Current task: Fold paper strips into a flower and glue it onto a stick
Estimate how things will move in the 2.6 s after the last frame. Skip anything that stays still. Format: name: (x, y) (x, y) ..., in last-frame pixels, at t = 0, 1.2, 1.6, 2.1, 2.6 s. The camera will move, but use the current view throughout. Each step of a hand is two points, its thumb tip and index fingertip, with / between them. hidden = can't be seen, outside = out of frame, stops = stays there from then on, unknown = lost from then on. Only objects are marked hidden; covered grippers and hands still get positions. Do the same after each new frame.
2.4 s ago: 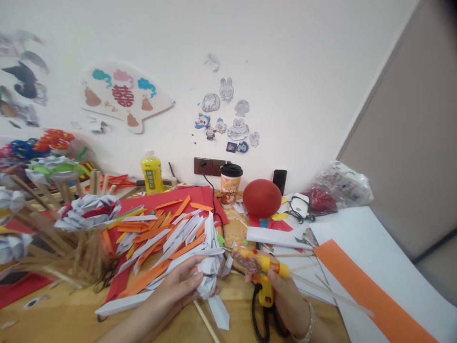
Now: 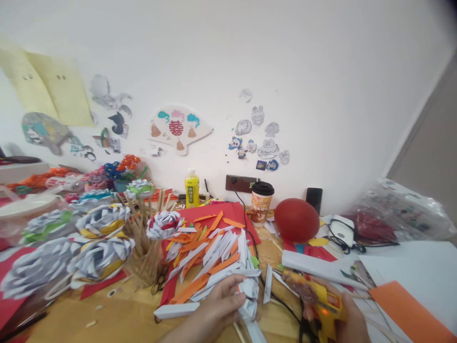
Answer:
yellow hot glue gun: (318, 297) (317, 296) (319, 303) (312, 324) (308, 324)
right hand: (336, 286)/(305, 280) (314, 291)/(303, 282) (320, 296)/(306, 287) (313, 327)/(298, 314) (305, 320)/(298, 318)

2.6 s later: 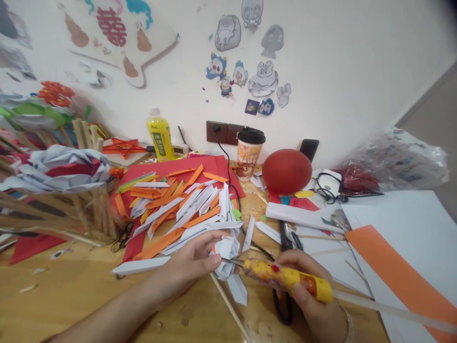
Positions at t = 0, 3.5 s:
right hand: (285, 277)/(276, 270) (289, 274)/(282, 294)

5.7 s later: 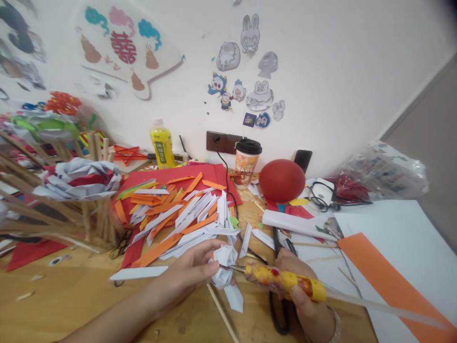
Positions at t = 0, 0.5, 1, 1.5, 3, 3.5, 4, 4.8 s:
yellow hot glue gun: (286, 282) (290, 280) (283, 285) (283, 289) hidden (266, 264) (266, 262) (297, 262)
white folded paper flower: (224, 264) (224, 262) (224, 264) (224, 266) (224, 262) (224, 260) (224, 257) (221, 252)
right hand: (291, 284)/(279, 296) (299, 291)/(274, 284) (290, 293)/(273, 293) (287, 299)/(277, 298) unknown

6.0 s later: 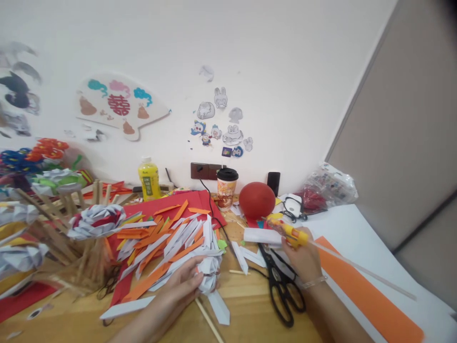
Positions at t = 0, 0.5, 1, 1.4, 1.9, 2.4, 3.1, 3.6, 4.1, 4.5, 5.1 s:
yellow hot glue gun: (289, 233) (322, 223) (291, 232) (255, 258) (255, 260) (255, 260) (261, 254) (256, 257) (257, 257) (255, 257) (256, 252)
left hand: (205, 272)/(215, 260) (206, 274)/(216, 261) (204, 273)/(214, 260) (206, 278)/(215, 262) (206, 281)/(215, 262) (207, 278)/(216, 260) stops
right hand: (285, 236)/(288, 235) (302, 225)/(303, 238) (279, 240)/(288, 243) (259, 270)/(258, 269) (260, 270)/(258, 274) (253, 272)/(260, 277) (252, 268)/(259, 264) (256, 268)/(258, 272) (254, 268)/(258, 270) (256, 269)/(257, 274) (253, 264)/(253, 267)

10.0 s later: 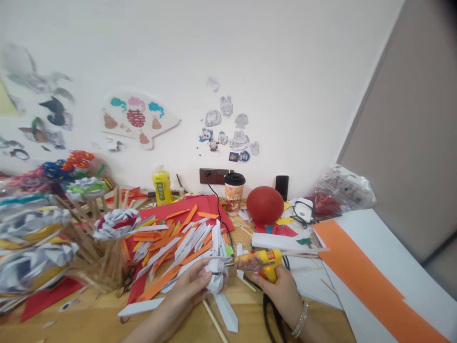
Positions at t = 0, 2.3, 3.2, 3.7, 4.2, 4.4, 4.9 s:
yellow hot glue gun: (261, 262) (265, 289) (261, 292) (265, 294) (266, 292) (266, 291) (266, 296)
left hand: (213, 273)/(221, 263) (213, 263)/(223, 255) stops
right hand: (254, 274)/(257, 269) (252, 300)/(254, 290) (247, 298)/(256, 296) (249, 301)/(256, 296) unknown

